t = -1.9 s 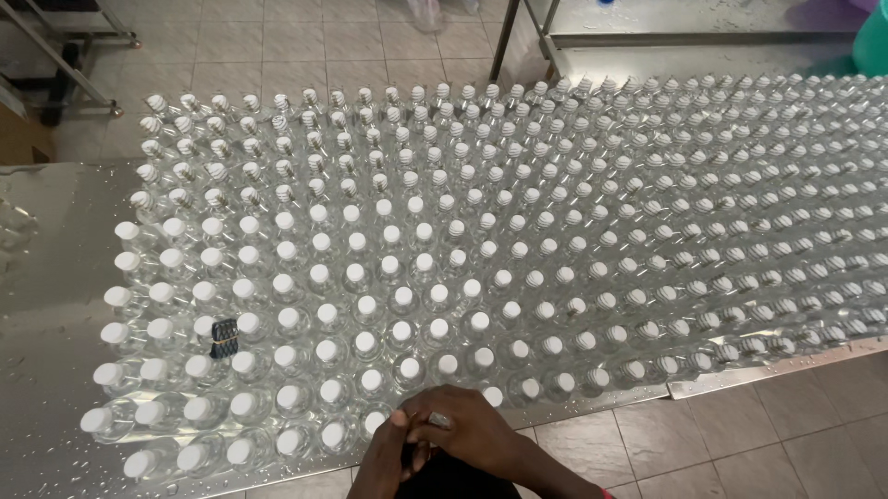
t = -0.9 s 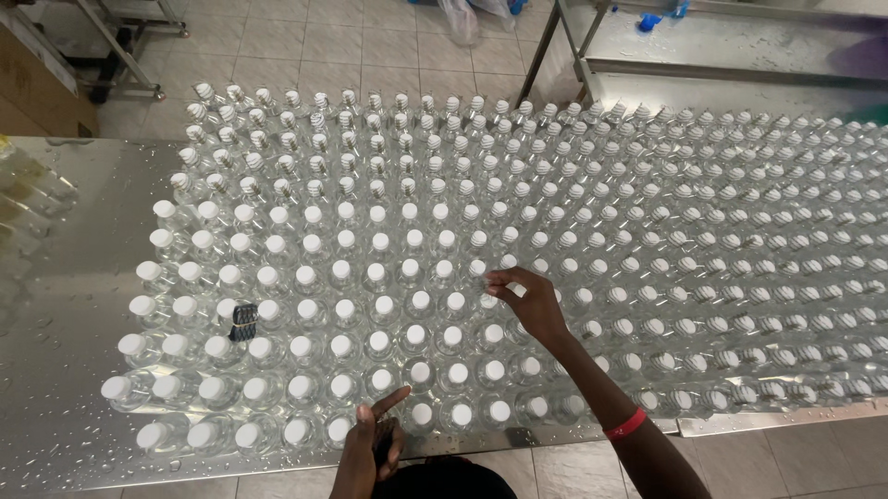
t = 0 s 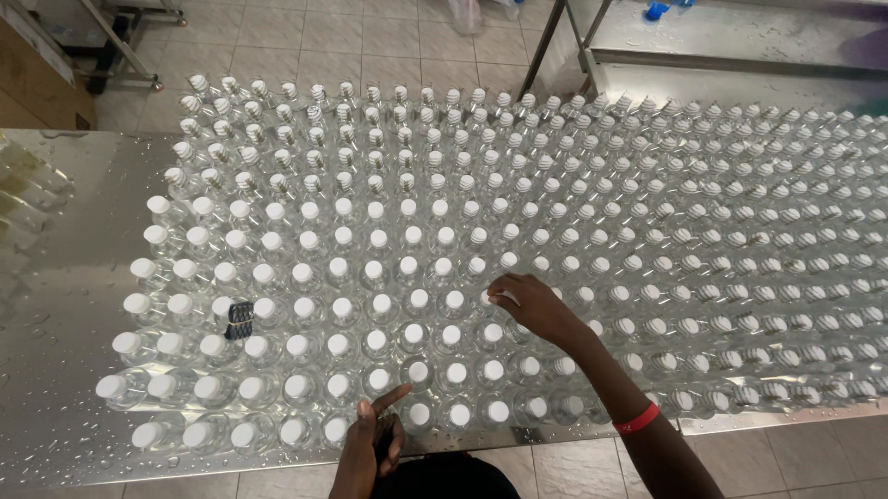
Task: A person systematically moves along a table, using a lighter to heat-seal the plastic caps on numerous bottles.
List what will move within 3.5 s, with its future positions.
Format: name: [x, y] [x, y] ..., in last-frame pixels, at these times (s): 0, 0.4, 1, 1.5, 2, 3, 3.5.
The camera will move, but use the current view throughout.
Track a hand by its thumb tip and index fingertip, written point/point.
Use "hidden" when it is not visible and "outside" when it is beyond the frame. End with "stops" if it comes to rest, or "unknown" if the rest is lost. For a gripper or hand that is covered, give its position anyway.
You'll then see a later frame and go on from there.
stack of black-printed plastic seals: [383, 441] [380, 438] [419, 455] [416, 454] [393, 444] [402, 435] [406, 435]
clear plastic cap seal: hidden hidden hidden [462, 432] [493, 330] stops
left hand: [363, 400]/[411, 386] [359, 401]/[408, 387] [413, 410]/[450, 391] [411, 408]/[449, 402] [381, 400]/[427, 394] [389, 394]/[433, 387] [392, 396]/[438, 391]
right hand: [494, 297]/[491, 298] [490, 306]/[482, 292] [421, 434]/[422, 436] [433, 430]/[428, 424] [490, 331]/[487, 324] [494, 342]/[499, 336] [496, 341]/[488, 324]

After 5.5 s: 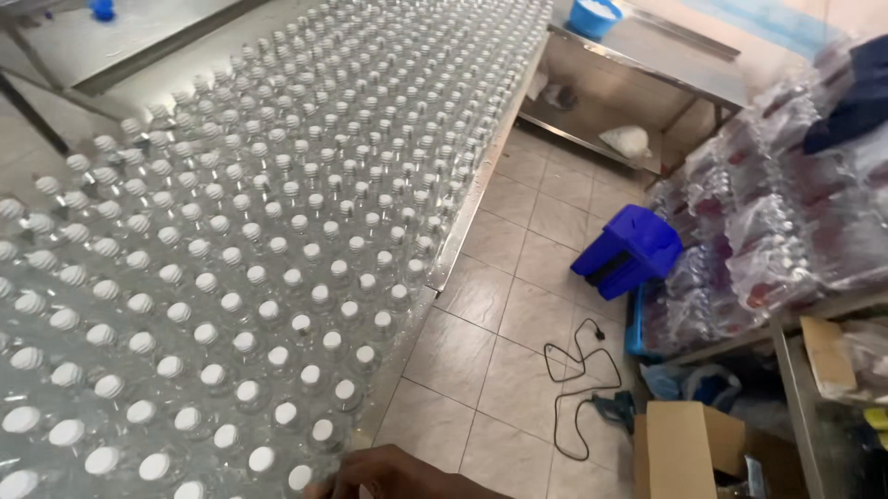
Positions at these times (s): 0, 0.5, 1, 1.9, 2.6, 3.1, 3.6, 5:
stack of black-printed plastic seals: hidden hidden outside outside [348, 440] [343, 434] [345, 433] hidden
clear plastic cap seal: hidden hidden [355, 496] [352, 392] [351, 388] [358, 378] [357, 384] hidden
right hand: outside/[330, 489] outside outside [352, 395]/[348, 390] [367, 386]/[360, 386] [360, 381]/[358, 378] [382, 389]/[359, 376] [335, 367]/[344, 387]

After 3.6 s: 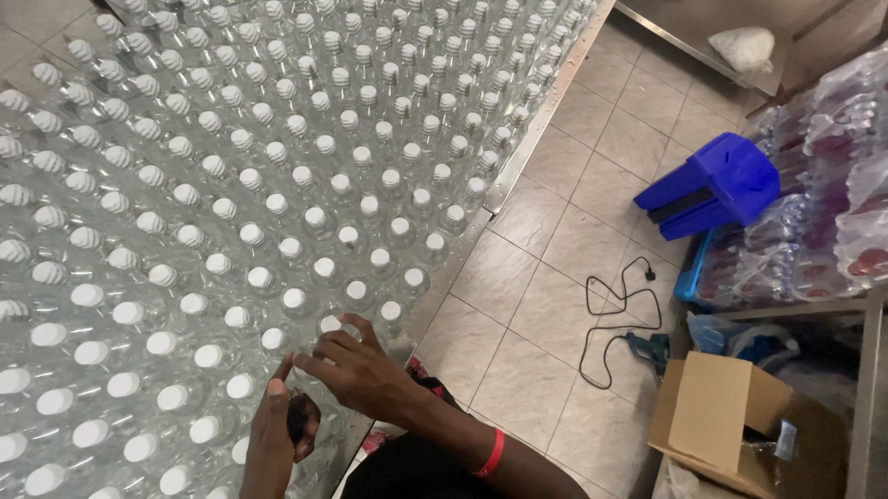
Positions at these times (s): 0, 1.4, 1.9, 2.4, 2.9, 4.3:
stack of black-printed plastic seals: [297, 419] hidden hidden [260, 427] [304, 486] [311, 489]
right hand: [333, 364]/[299, 361] [277, 343]/[292, 362] [308, 350]/[294, 365] [302, 370]/[287, 367] [276, 485]/[274, 480] [320, 392]/[309, 381]

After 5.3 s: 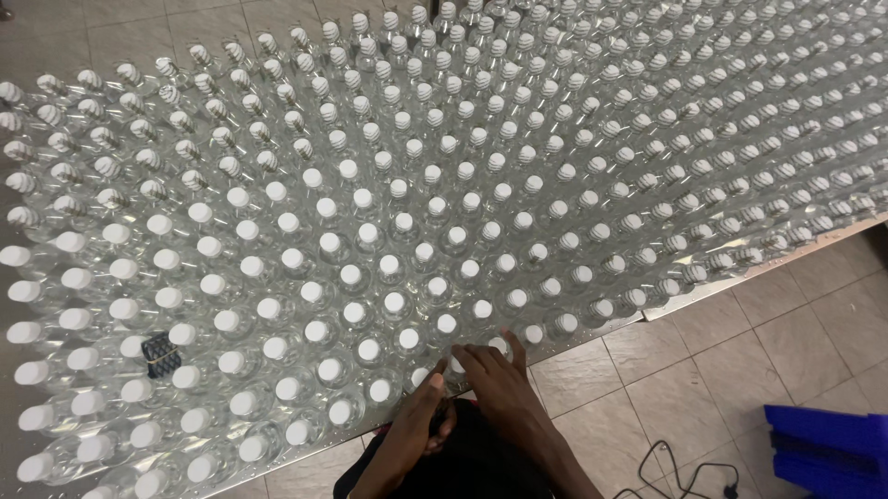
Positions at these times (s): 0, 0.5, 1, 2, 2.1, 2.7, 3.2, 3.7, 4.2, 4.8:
stack of black-printed plastic seals: [440, 416] [409, 448] [386, 486] [395, 447] [396, 447] [406, 435] [395, 433] [394, 442] [371, 385] [395, 396]
clear plastic cap seal: [454, 365] hidden hidden [416, 386] [417, 385] [420, 378] hidden hidden hidden hidden
clear plastic cap seal: hidden hidden hidden hidden hidden hidden hidden [399, 414] [395, 337] [402, 342]
left hand: [438, 376]/[451, 355] [396, 406]/[436, 421] [383, 440]/[396, 494] [381, 411]/[408, 381] [383, 409]/[409, 379] [402, 413]/[407, 374] [367, 395]/[429, 426] [382, 406]/[417, 430] [339, 361]/[383, 336] [388, 354]/[400, 402]
right hand: [479, 381]/[456, 349] [410, 433]/[406, 412] [399, 454]/[389, 433] [419, 395]/[412, 379] [424, 390]/[418, 376] [425, 391]/[420, 369] [388, 435]/[375, 410] [403, 419]/[386, 394] [396, 334]/[382, 330] [407, 348]/[393, 332]

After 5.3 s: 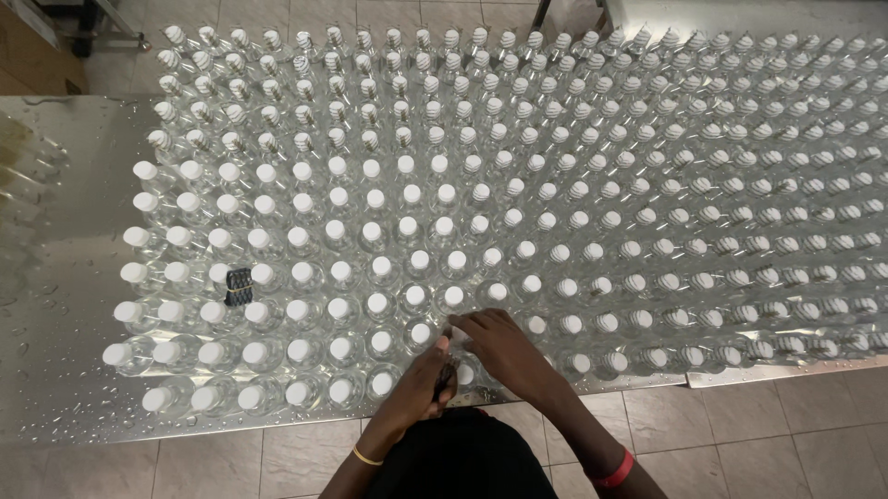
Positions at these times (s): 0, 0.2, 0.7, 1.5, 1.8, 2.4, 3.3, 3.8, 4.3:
stack of black-printed plastic seals: [443, 381] [446, 385] [446, 386] [422, 370] [426, 392] [412, 371] [438, 334] [445, 334] [437, 348]
clear plastic cap seal: hidden hidden hidden hidden [431, 368] [453, 301] [453, 296] [457, 291] hidden
left hand: [445, 342]/[449, 386] [451, 349]/[451, 387] [450, 347]/[463, 327] [399, 331]/[436, 320] [404, 345]/[448, 371] [397, 341]/[441, 328] [425, 294]/[446, 297] [437, 298]/[455, 306] [416, 306]/[469, 318]
right hand: [464, 347]/[448, 323] [466, 345]/[452, 326] [462, 338]/[458, 327] [453, 345]/[445, 318] [430, 374]/[418, 358] [457, 302]/[448, 299] [458, 305]/[451, 285] [460, 306]/[456, 288] [443, 348]/[432, 322]

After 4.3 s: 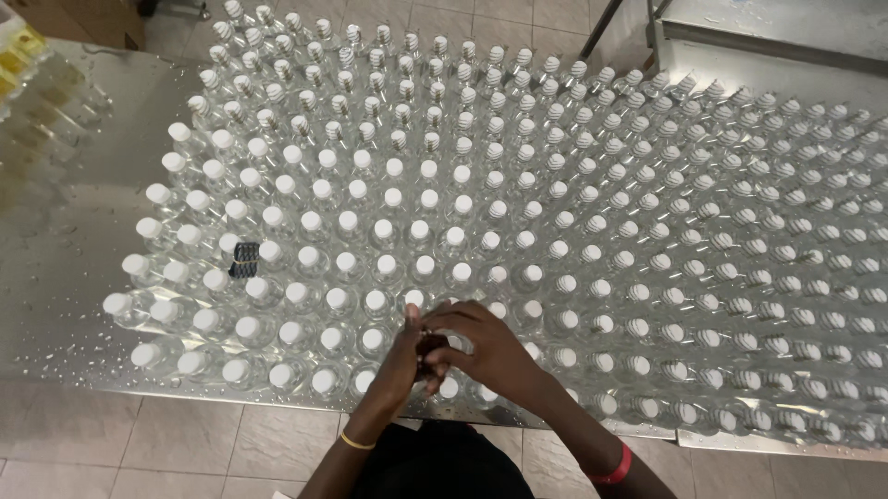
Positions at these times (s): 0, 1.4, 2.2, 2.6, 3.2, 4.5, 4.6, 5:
stack of black-printed plastic seals: [425, 355] [368, 306] [439, 289] [431, 286] [407, 310] [431, 245] stops
left hand: [411, 310]/[462, 330] [372, 266]/[416, 280] [441, 251]/[455, 264] [432, 248]/[447, 261] [404, 250]/[452, 282] [429, 200]/[449, 226] [429, 210]/[448, 230] [435, 202]/[449, 229]
right hand: [431, 356]/[425, 328] [464, 255]/[461, 241] [469, 271]/[461, 252] [466, 267]/[461, 249] [412, 297]/[413, 285] [455, 229]/[451, 215] [457, 229]/[456, 213] [457, 237]/[452, 221]

